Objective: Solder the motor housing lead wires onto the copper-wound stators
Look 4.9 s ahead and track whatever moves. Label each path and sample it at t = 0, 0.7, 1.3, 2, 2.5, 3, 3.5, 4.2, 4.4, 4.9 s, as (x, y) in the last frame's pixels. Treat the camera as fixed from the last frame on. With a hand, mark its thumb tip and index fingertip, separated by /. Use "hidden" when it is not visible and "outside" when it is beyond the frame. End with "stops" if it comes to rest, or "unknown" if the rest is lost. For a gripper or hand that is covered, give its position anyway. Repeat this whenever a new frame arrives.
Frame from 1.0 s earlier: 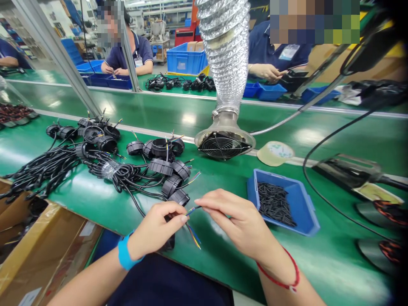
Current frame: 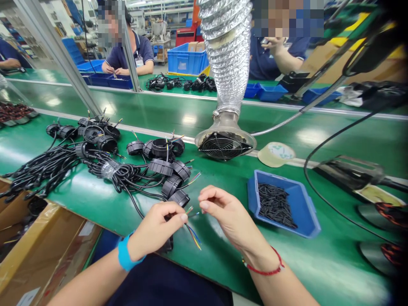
black motor housing with lead wires: (166, 244) (167, 244) (167, 245) (167, 246) (168, 246) hidden hidden (176, 216) stops
black motor housing with lead wires: (180, 199) (180, 199) (180, 199) (180, 199) (180, 199) (180, 199) (180, 199) (187, 183) (183, 181) (178, 170)
small black heat-shrink sleeves: (202, 209) (197, 209) (197, 206) (198, 208) (191, 215) (186, 224) hidden hidden hidden hidden
left hand: (187, 215)/(185, 227) (187, 215)/(185, 227) (188, 216)/(185, 231) (188, 217)/(184, 231) (188, 217)/(188, 225) (180, 224)/(188, 211) (187, 243)/(194, 243) (197, 197)/(205, 198) (200, 202)/(199, 206) (204, 187)/(203, 191)
right hand: (199, 203)/(200, 202) (198, 205)/(197, 206) (200, 201)/(197, 203) (201, 204)/(196, 206) (193, 215)/(191, 220) (188, 223)/(186, 231) (263, 186)/(258, 188) (260, 190)/(252, 189) (259, 191)/(251, 189) (264, 184)/(256, 185)

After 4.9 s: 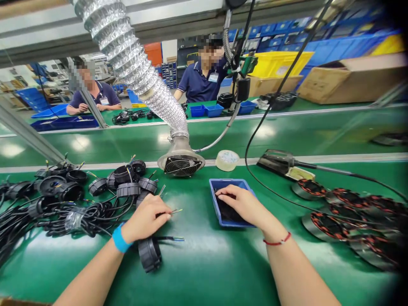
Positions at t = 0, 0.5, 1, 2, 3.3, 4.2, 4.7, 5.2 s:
black motor housing with lead wires: (147, 202) (147, 227) (149, 230) hidden hidden (154, 218) (152, 217) (148, 227)
small black heat-shrink sleeves: (217, 196) (183, 198) (172, 206) (169, 207) (174, 210) (169, 210) (167, 213) (167, 214)
left hand: (170, 214)/(171, 218) (166, 211)/(167, 219) (167, 213)/(168, 220) (168, 204)/(166, 215) (172, 216)/(170, 224) (162, 216)/(166, 213) (162, 215)/(164, 211) (161, 223)/(165, 214)
right hand: (218, 195)/(214, 197) (181, 195)/(182, 194) (174, 201)/(175, 201) (169, 205)/(169, 206) (175, 204)/(173, 204) (170, 215)/(166, 208) (163, 215)/(161, 216) (169, 214)/(163, 211)

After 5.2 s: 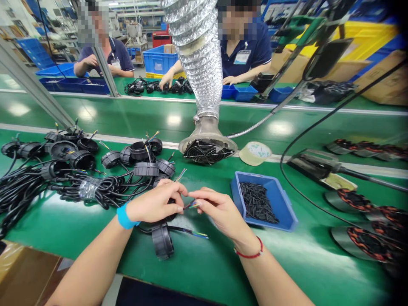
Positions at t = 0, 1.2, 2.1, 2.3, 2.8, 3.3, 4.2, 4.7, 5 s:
black motor housing with lead wires: (170, 211) (168, 235) stops
black motor housing with lead wires: (159, 181) (162, 184) (169, 202) (170, 202) (170, 202) (169, 199) (169, 201) stops
small black heat-shrink sleeves: hidden hidden (210, 190) (201, 195) (204, 195) (202, 192) (201, 194) (199, 194) (202, 195)
left hand: (182, 208)/(188, 200) (178, 191)/(183, 177) (193, 199)/(196, 202) (194, 200)/(196, 204) (191, 197)/(192, 202) (189, 193)/(188, 198) (192, 200)/(190, 205) stops
right hand: (194, 201)/(186, 196) (240, 189)/(236, 187) (211, 187)/(211, 186) (204, 191)/(207, 189) (208, 194)/(206, 195) (202, 191)/(204, 191) (203, 193)/(202, 191) (202, 193)/(199, 193) (201, 193)/(202, 196)

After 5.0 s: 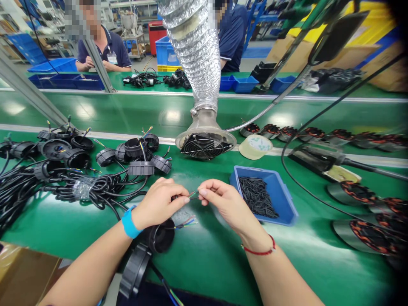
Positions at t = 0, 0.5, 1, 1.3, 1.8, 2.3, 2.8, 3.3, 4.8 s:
black motor housing with lead wires: (165, 200) (165, 199) (164, 198) (164, 200) (164, 202) (165, 205) (165, 209) stops
small black heat-shrink sleeves: (198, 192) (196, 192) (191, 195) (197, 194) (193, 198) (190, 198) (187, 200) hidden hidden
left hand: (188, 198)/(188, 202) (187, 198)/(189, 203) (185, 196)/(187, 203) (188, 201)/(187, 207) (188, 202)/(186, 211) (178, 197)/(178, 201) (184, 203)/(185, 207) (161, 172)/(165, 171) (183, 194)/(184, 196)
right hand: (197, 190)/(198, 193) (196, 188)/(195, 192) (193, 195)/(189, 197) (202, 184)/(200, 181) (199, 194)/(197, 195) (194, 196)/(193, 200) (187, 202)/(186, 204) (252, 180)/(251, 175) (218, 187)/(215, 187)

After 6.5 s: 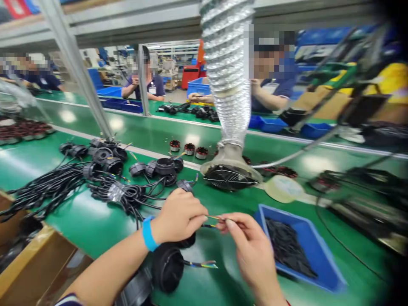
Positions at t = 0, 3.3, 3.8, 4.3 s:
bunch of copper-wound stators: (189, 150) (179, 139) (274, 223) outside
left hand: (208, 217)/(205, 220) (174, 138)/(180, 140) unknown
right hand: (226, 220)/(224, 221) (221, 218)/(226, 221) (203, 227)/(203, 224) unknown

